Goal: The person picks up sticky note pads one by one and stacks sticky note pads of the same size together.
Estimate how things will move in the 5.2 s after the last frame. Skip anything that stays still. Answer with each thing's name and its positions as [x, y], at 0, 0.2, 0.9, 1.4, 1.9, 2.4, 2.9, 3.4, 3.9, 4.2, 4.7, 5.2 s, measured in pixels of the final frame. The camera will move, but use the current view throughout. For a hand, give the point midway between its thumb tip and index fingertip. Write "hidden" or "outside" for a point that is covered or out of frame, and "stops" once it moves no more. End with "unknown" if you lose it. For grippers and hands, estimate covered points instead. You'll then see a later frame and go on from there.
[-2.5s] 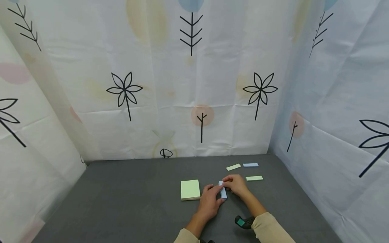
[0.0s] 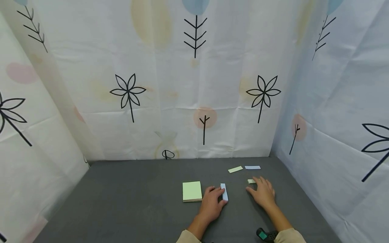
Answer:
narrow pale green sticky note pad: [253, 181] [253, 181] [249, 182] [245, 185] [245, 185] [244, 185] [245, 185] [246, 183] [245, 184] [241, 187] [236, 187] [228, 188]
right hand: [251, 184] [251, 186] [247, 187] [243, 189] [243, 189] [243, 189] [243, 185] [248, 181] [246, 182] [241, 183] [235, 181] [226, 183]

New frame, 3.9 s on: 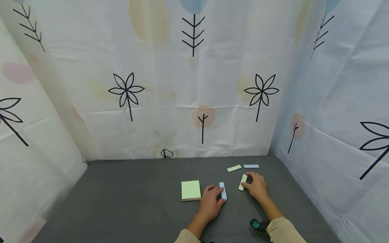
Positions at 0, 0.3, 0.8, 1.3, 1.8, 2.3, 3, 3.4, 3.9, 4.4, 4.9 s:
narrow pale green sticky note pad: [243, 182] [239, 186] [235, 186] [227, 187] [225, 188] stops
right hand: [244, 180] [240, 182] [234, 180] [225, 181] [223, 184] [222, 185] [223, 185] [223, 184] [228, 174] [231, 171] [229, 173]

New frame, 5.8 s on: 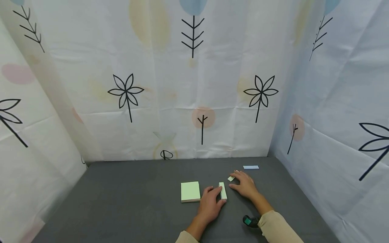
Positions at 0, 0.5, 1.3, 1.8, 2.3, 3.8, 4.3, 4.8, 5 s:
narrow pale green sticky note pad: [233, 177] [232, 181] [232, 182] [232, 182] [232, 183] [233, 180] [231, 182] [228, 183] [225, 186]

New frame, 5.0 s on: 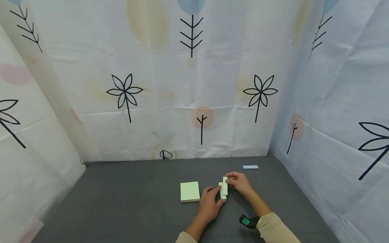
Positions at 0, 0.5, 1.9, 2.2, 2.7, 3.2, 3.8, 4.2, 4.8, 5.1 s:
narrow blue sticky note pad: [250, 167] [250, 167] [250, 167] [250, 167] [250, 167] [250, 167] [246, 169] [239, 173] [237, 176] [236, 177]
right hand: [225, 180] [223, 183] [224, 179] [232, 174] [242, 172] [245, 173] [244, 176] [239, 181] [237, 178] [233, 177]

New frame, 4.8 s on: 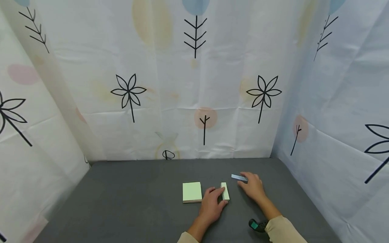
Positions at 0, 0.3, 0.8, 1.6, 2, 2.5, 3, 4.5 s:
right hand: [240, 179] [236, 178] [234, 182] [238, 187] stops

